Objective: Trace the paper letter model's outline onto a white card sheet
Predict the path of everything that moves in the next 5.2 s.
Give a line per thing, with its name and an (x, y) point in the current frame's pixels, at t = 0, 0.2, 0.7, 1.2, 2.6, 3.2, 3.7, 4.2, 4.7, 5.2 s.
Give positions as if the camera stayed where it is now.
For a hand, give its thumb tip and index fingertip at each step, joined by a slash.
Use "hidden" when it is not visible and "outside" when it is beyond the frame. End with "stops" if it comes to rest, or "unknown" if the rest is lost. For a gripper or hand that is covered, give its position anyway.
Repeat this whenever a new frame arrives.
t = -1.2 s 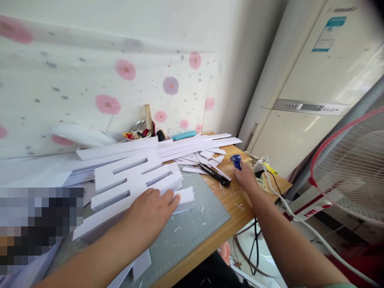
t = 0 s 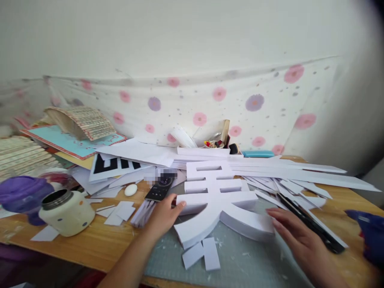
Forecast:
white 3D paper letter model: (214, 198) (212, 194) (216, 195) (218, 194) (138, 142) (135, 148) (139, 147) stops
small white card rectangle: (193, 256) (193, 256) (193, 256) (193, 256) (193, 256) (193, 256) (193, 256) (193, 256) (193, 253) (136, 218)
small white card rectangle: (211, 254) (211, 254) (211, 254) (211, 254) (211, 254) (211, 254) (211, 254) (211, 254) (211, 254) (215, 242)
left hand: (183, 200)/(181, 199) (183, 199)/(182, 201) (185, 198)/(183, 196) (179, 197)/(175, 190) (118, 151)/(118, 153) (133, 147)/(132, 149) (153, 174)/(146, 166) (159, 201)/(157, 176) (191, 253)/(190, 233) (143, 222)/(138, 215)
right hand: (271, 220)/(265, 212) (264, 196)/(257, 193) (248, 190)/(245, 195) (258, 191)/(247, 189) (246, 191)/(240, 190) (245, 194)/(239, 193) (244, 198)/(240, 196) (246, 199)/(241, 196) (232, 242)/(220, 235) (213, 245)/(213, 236)

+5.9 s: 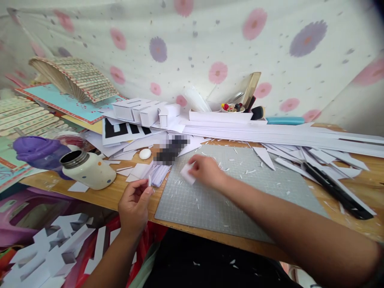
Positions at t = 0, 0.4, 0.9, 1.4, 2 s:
small white card rectangle: (148, 182) (152, 183) (159, 186) (167, 187) (167, 189)
small white card rectangle: (188, 173) (222, 151) (237, 157) (247, 157) (229, 155)
left hand: (150, 187)/(146, 182) (151, 190)/(148, 184) (161, 191)/(157, 185) (168, 192)/(165, 187) (167, 194)/(164, 188)
right hand: (190, 174)/(187, 169) (209, 155)/(210, 152) (225, 165)/(226, 166) (245, 167)/(242, 168) (224, 158)/(225, 157)

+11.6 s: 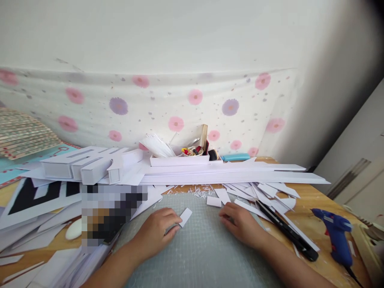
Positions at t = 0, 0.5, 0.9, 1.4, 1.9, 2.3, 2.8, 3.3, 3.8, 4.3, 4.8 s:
small white card rectangle: (185, 217) (185, 217) (185, 217) (185, 217) (185, 217) (185, 217) (185, 217) (185, 219) (183, 219) (183, 221) (183, 226)
small white card rectangle: (214, 202) (212, 200) (211, 209) (195, 194) (177, 195) (211, 194) (217, 203) (224, 189) (221, 191) (221, 192) (221, 195)
left hand: (176, 226)/(182, 226) (176, 237)/(187, 225) (177, 239)/(186, 228) (176, 243)/(186, 229) (176, 244)/(187, 229) (175, 242)/(187, 229) (175, 241)/(187, 228) (176, 242)/(185, 232) (176, 241)/(183, 234) (177, 243)/(183, 233) (174, 239)/(180, 240)
right hand: (224, 218)/(220, 220) (220, 212)/(214, 206) (214, 211)/(210, 205) (195, 192)/(196, 187) (178, 195)/(180, 190) (210, 192)/(212, 189) (224, 200)/(222, 202) (228, 191)/(226, 192) (225, 196)/(225, 196) (224, 197)/(225, 197) (223, 199)/(218, 191)

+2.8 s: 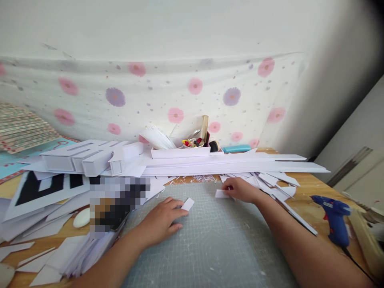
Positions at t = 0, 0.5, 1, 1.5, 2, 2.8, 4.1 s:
small white card rectangle: (188, 205) (190, 208) (188, 208) (189, 210) (190, 214) (189, 218) (197, 210)
small white card rectangle: (222, 194) (228, 180) (225, 182) (226, 183) (226, 186) (226, 186) (223, 197)
left hand: (182, 228)/(193, 216) (183, 229)/(192, 220) (183, 228)/(190, 222) (184, 230)/(190, 221) (181, 226)/(187, 227) (181, 229)/(193, 217) (187, 217)/(193, 212)
right hand: (229, 191)/(226, 193) (233, 182)/(231, 183) (229, 187)/(230, 187) (229, 188)/(229, 188) (228, 190)/(222, 182) (227, 190)/(222, 181) (200, 209)/(198, 208)

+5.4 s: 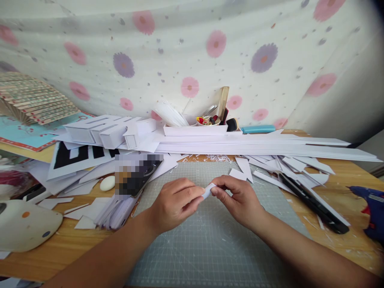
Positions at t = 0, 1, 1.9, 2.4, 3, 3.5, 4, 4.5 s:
small white card rectangle: (208, 190) (203, 201) (200, 204) (200, 204) (201, 207) (203, 189) (205, 187) (203, 193)
left hand: (199, 196)/(205, 194) (195, 193)/(201, 198) (191, 195)/(197, 200) (192, 197)/(197, 201) (191, 200)/(195, 204) (196, 184)/(194, 189) (201, 187)/(202, 186) (203, 196)/(199, 200)
right hand: (212, 188)/(211, 191) (207, 195)/(207, 199) (204, 198)/(205, 203) (204, 198)/(204, 202) (204, 201)/(206, 207) (211, 186)/(212, 191) (210, 187)/(207, 189) (212, 193)/(201, 194)

